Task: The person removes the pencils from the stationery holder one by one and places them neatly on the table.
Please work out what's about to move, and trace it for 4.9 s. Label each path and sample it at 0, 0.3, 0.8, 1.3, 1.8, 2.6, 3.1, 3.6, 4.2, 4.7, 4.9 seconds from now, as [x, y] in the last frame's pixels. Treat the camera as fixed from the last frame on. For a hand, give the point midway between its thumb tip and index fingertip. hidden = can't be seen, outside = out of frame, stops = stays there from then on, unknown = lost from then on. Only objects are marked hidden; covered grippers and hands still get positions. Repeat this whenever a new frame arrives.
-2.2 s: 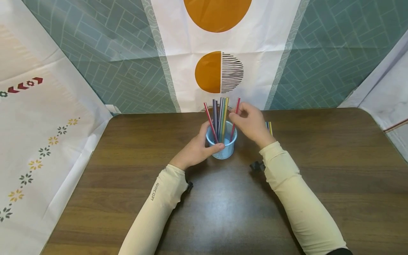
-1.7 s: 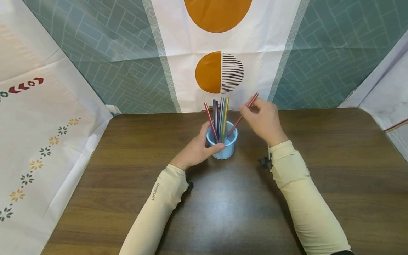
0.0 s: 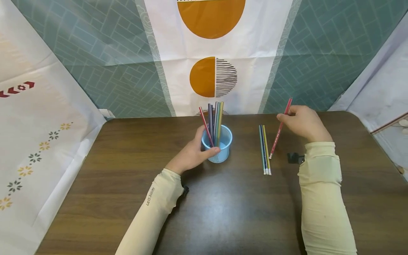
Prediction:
red pencil: [280, 128] [280, 143] [274, 145] [273, 146] [271, 147] stops
right hand: [280, 120] [278, 133] [273, 135] [269, 135] [269, 135] [272, 137] [271, 138] stops

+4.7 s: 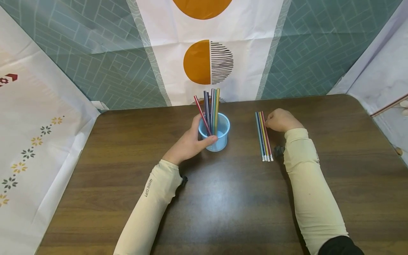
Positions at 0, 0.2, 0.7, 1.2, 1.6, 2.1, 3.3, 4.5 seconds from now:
yellow pencil: [217, 113] [217, 113] [217, 113] [217, 113] [217, 113] [217, 113] [218, 113] [245, 96]
right hand: [267, 125] [267, 125] [267, 124] [268, 123] [263, 116] [226, 105] [217, 108] [249, 86]

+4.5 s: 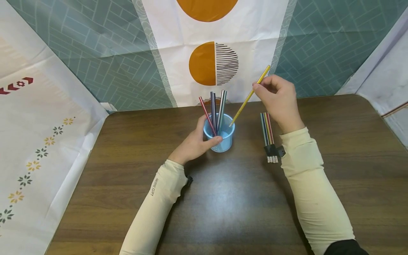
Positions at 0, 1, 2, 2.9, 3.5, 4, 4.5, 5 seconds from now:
yellow pencil: [249, 96] [267, 96] [284, 105] [290, 122] [281, 137] [275, 138] stops
red pencil: [208, 116] [208, 116] [211, 115] [217, 113] stops
right hand: [253, 87] [269, 88] [286, 95] [296, 106] [282, 122] [275, 122] stops

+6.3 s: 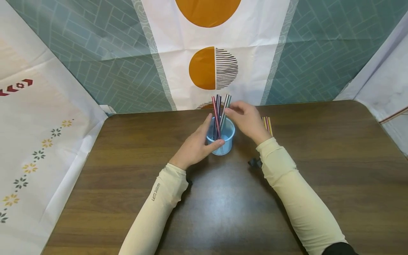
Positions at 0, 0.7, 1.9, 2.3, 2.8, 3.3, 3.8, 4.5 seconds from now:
teal green pencil: [226, 115] [227, 117] [254, 98] [267, 95] [280, 99] [286, 125] [283, 136] [279, 140]
right hand: [224, 109] [226, 112] [259, 88] [269, 83] [281, 83] [282, 107] [277, 120] [275, 123]

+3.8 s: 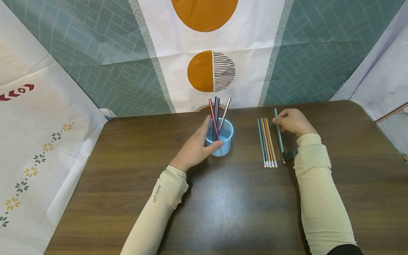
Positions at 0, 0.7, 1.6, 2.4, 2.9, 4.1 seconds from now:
teal green pencil: [280, 136] [277, 140] stops
right hand: [274, 121] [272, 123] [272, 127] [274, 132] stops

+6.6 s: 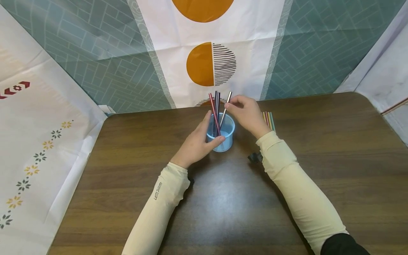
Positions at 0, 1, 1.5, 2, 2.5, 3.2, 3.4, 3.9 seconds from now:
silver pencil: [225, 112] [232, 109] [232, 109] [233, 109] [234, 110] [237, 109] [240, 106] [267, 97]
right hand: [224, 105] [235, 99] [233, 100] [236, 99] [236, 99] [240, 98] [244, 94] [277, 84]

